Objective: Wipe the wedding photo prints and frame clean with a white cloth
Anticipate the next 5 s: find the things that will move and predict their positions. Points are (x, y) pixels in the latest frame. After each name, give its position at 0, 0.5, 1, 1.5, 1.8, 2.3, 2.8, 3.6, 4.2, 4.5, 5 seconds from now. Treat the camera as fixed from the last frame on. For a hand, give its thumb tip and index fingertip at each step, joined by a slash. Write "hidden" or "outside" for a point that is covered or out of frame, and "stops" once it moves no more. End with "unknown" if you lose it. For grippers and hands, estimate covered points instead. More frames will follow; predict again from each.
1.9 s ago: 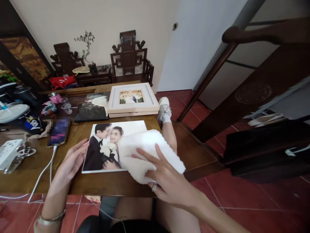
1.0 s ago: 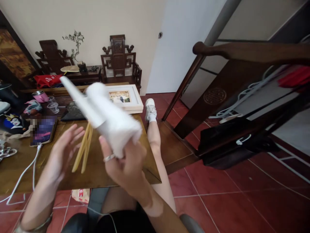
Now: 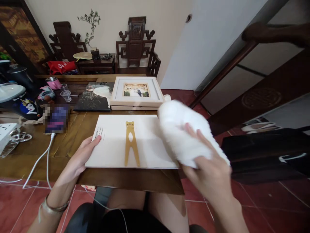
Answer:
white fluffy cloth: (190, 135) (152, 149) (150, 151) (143, 154) (130, 144) (129, 162) (142, 144) (159, 168) (148, 124) (160, 173) (146, 126)
wedding photo print with yellow stand: (133, 141) (121, 141) (121, 142) (122, 141) (122, 141) (122, 140) (122, 142) (122, 142) stops
left hand: (104, 136)/(105, 139) (104, 139)/(99, 135) (103, 146)/(93, 136) (103, 146)/(101, 132) (103, 146)/(101, 133) (103, 146)/(103, 132) (103, 145)/(102, 131) (102, 143)/(102, 131) stops
right hand: (180, 155)/(182, 165) (144, 165)/(137, 172) (134, 166)/(133, 170) (125, 171)/(129, 175) (117, 159)/(115, 160) (110, 183)/(111, 179) (132, 166)/(124, 161) (152, 193)/(144, 198) (147, 137)/(133, 134) (154, 198)/(144, 204) (141, 142)/(129, 136)

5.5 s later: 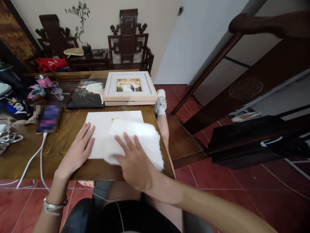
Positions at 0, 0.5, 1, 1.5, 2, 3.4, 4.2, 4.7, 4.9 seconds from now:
white fluffy cloth: (134, 144) (121, 156) (117, 136) (115, 124) (116, 134) (112, 119) (107, 116) (141, 137) (145, 150)
left hand: (95, 139)/(96, 126) (95, 139)/(96, 127) (93, 141)/(95, 127) (91, 139)/(95, 127) (91, 139)/(95, 127) (88, 136)/(84, 121) (97, 141)/(94, 131) (93, 137)/(92, 130) (94, 137)/(92, 129)
right hand: (118, 161)/(112, 157) (101, 181)/(104, 179) (102, 151)/(100, 148) (106, 140)/(100, 135) (105, 148)/(99, 142) (106, 132)/(98, 128) (101, 121)/(96, 125) (143, 158)/(127, 155) (141, 169)/(125, 166)

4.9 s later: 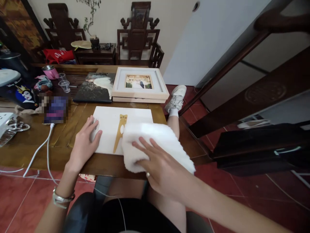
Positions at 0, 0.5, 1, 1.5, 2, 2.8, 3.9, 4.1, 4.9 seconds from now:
white fluffy cloth: (156, 148) (146, 112) (153, 160) (150, 114) (149, 113) (148, 111) (150, 112) (150, 113) (150, 117)
right hand: (151, 167)/(134, 163) (148, 119)/(134, 119) (149, 189)/(137, 188) (151, 122)/(138, 123) unknown

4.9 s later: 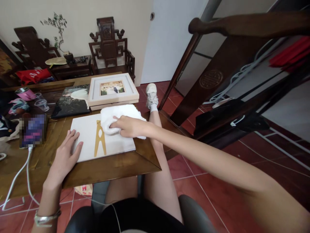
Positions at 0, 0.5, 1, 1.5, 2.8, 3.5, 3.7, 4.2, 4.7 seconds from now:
white fluffy cloth: (122, 120) (122, 128) (123, 138) (123, 122) (122, 133) (126, 131) (127, 121) (127, 141) (125, 138)
right hand: (124, 132)/(113, 135) (121, 144)/(108, 141) (122, 161)/(109, 157) (123, 136)/(111, 133) (125, 149)/(113, 146) (127, 148)/(113, 145) (126, 138)/(114, 133) (128, 160)/(113, 159) (126, 156)/(112, 154)

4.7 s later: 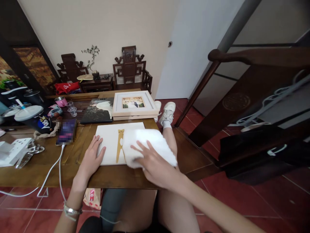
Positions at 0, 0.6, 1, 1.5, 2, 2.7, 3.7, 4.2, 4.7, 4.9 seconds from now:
white fluffy cloth: (148, 148) (144, 134) (153, 164) (145, 148) (143, 136) (144, 144) (144, 146) (141, 136) (146, 160) (141, 136)
right hand: (147, 166)/(133, 162) (146, 148)/(133, 145) (160, 189)/(141, 188) (150, 165)/(134, 160) (147, 151)/(134, 147) (147, 160)/(134, 155) (144, 161)/(131, 154) (142, 148)/(130, 145) (150, 177)/(135, 173) (140, 147)/(128, 144)

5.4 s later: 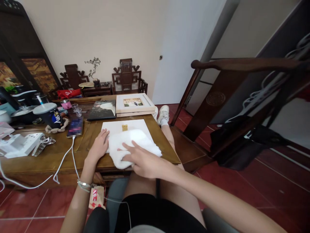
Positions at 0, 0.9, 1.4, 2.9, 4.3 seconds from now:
white fluffy cloth: (133, 148) (132, 135) (134, 142) (128, 140) (132, 119)
right hand: (136, 162)/(121, 162) (133, 145)/(121, 143) (133, 155)/(121, 153) (129, 152)/(118, 152) (131, 123)/(124, 122)

